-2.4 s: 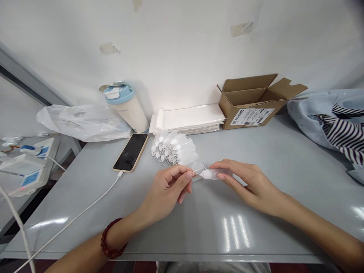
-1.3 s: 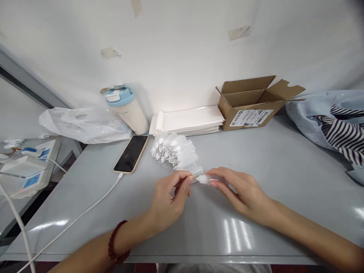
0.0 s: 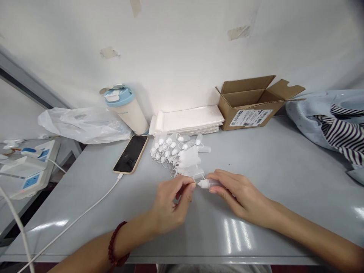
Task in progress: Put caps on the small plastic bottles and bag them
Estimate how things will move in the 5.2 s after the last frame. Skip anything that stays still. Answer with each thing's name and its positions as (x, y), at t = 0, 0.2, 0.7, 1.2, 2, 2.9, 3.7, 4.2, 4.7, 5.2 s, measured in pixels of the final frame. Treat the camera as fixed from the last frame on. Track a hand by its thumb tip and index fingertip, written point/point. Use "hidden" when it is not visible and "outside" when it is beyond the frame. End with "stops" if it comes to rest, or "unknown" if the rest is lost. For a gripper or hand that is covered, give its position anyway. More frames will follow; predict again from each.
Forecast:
small clear plastic bottle with white cap: (209, 184) (209, 183) (210, 180) (205, 176) (193, 182) stops
white bubble mailer: (188, 118) (188, 118) (188, 118) (188, 118) (188, 118) (183, 118) (218, 160) (261, 160) (264, 150) (266, 148)
small clear plastic bottle with white cap: (199, 140) (199, 140) (199, 140) (199, 140) (199, 140) (199, 140) (199, 140) (199, 140) (201, 140) (217, 126)
left hand: (191, 186)/(195, 193) (192, 186)/(196, 193) (192, 179)/(194, 187) (183, 172)/(185, 178) (169, 154)/(170, 151) (157, 142)/(167, 146) (189, 165)/(193, 178) (226, 164)/(228, 181) (204, 139)/(200, 133) (218, 122)/(214, 128)
right hand: (212, 188)/(207, 188) (212, 187)/(205, 187) (213, 185)/(205, 182) (212, 185)/(204, 175) (213, 133)/(208, 133) (215, 125)/(211, 129) (220, 180)/(210, 153) (247, 172)/(233, 139) (246, 160)/(236, 141) (243, 158)/(238, 135)

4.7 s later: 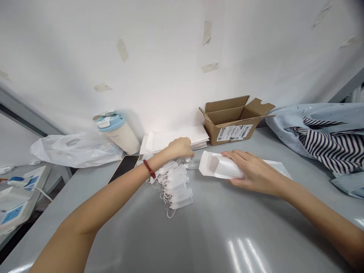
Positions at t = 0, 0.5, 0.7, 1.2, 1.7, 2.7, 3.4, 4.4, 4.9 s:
white bubble mailer: (242, 168) (243, 165) (243, 166) (243, 163) (248, 158) (247, 157) (247, 161) (246, 163) (246, 165)
small clear plastic bottle with white cap: (189, 158) (200, 144) (208, 151) (210, 147) hidden hidden hidden hidden hidden
small clear plastic bottle with white cap: (192, 165) (192, 165) (192, 165) (192, 165) (192, 165) (196, 162) (214, 144) hidden hidden
small clear plastic bottle with white cap: hidden hidden hidden hidden hidden hidden hidden (173, 156) (207, 151)
left hand: (192, 156)/(187, 152) (201, 141)/(198, 147) (207, 147)/(205, 153) (218, 148)/(215, 145) (208, 149)/(208, 159) (198, 167)/(200, 160) (213, 142)/(215, 138) (168, 153)/(163, 154) (196, 146)/(193, 152)
right hand: (232, 175)/(221, 157) (230, 174)/(223, 151) (229, 173)/(223, 150) (230, 170)/(224, 151) (232, 163)/(228, 147) (233, 160)/(231, 145) (231, 162)/(229, 146) (230, 162)/(228, 148) (227, 166)/(225, 150)

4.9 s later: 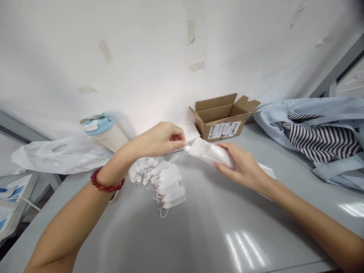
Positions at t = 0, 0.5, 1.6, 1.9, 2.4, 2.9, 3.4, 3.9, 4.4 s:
white bubble mailer: (230, 161) (235, 164) (248, 179) (246, 181) (245, 177) (238, 172) (246, 159) (247, 142) (235, 151)
left hand: (184, 145)/(181, 152) (207, 156)/(208, 164) (205, 161)/(211, 164) (211, 168)/(207, 172) (217, 167)/(213, 164) (189, 158)/(197, 166) (212, 158)/(222, 147) (222, 155)/(215, 167) (210, 154)/(214, 160)
right hand: (216, 163)/(214, 147) (217, 166)/(214, 149) (226, 150)/(226, 160) (230, 148)/(228, 156) (233, 145)/(231, 151) (225, 153)/(220, 146) (231, 165)/(216, 163) (237, 152)/(228, 147) (236, 159)/(222, 155)

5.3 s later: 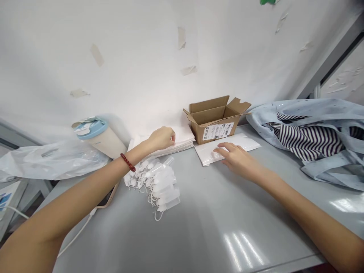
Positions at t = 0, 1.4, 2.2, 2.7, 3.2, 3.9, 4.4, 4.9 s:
white bubble mailer: (163, 141) (207, 181) (216, 168) (218, 170) (217, 171) (216, 170) stops
small clear plastic bottle with white cap: hidden hidden hidden hidden (165, 168) (182, 163) hidden hidden
small clear plastic bottle with white cap: hidden hidden hidden hidden hidden hidden (166, 179) (165, 158)
left hand: (173, 143)/(172, 143) (181, 171)/(185, 160) (148, 164)/(150, 164) (158, 160)/(163, 160) (171, 172)/(172, 168) (182, 168)/(183, 159) (168, 183)/(170, 176) (162, 155)/(161, 150)
right hand: (226, 158)/(215, 153) (203, 190)/(191, 161) (211, 168)/(205, 156) (210, 169)/(204, 158) (210, 171)/(203, 159) (209, 175)/(202, 155) (210, 170)/(207, 152) (210, 171)/(206, 152)

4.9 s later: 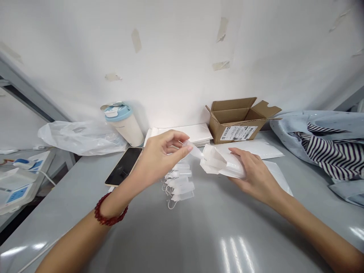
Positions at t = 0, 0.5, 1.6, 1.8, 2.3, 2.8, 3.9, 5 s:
white bubble mailer: (245, 168) (243, 178) (243, 171) (244, 174) (245, 182) stops
small clear plastic bottle with white cap: hidden hidden (179, 152) (201, 162) hidden hidden hidden hidden
left hand: (192, 146)/(189, 142) (213, 174)/(216, 181) (169, 149)/(167, 156) (187, 159)/(187, 168) (212, 182)/(211, 192) (196, 177)/(195, 190) (209, 185)/(222, 186) (225, 204)/(234, 195)
right hand: (229, 171)/(228, 152) (227, 181)/(220, 159) (228, 174)/(225, 155) (227, 176)/(223, 157) (224, 184)/(216, 166) (224, 186)/(214, 165) (222, 184)/(220, 161) (217, 192)/(216, 166)

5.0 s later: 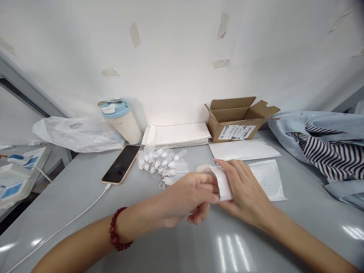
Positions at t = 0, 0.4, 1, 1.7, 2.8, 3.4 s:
white bubble mailer: (241, 181) (243, 178) (237, 175) (266, 153) (249, 148) (248, 147)
left hand: (220, 202)/(230, 193) (204, 174)/(202, 162) (205, 163)/(209, 176) (218, 155)/(216, 164) (198, 140)/(191, 139) (182, 135)/(190, 136)
right hand: (213, 190)/(213, 164) (221, 187)/(218, 159) (236, 183)/(213, 168) (245, 157)/(250, 148) (241, 157)/(238, 150) (228, 163)/(228, 150)

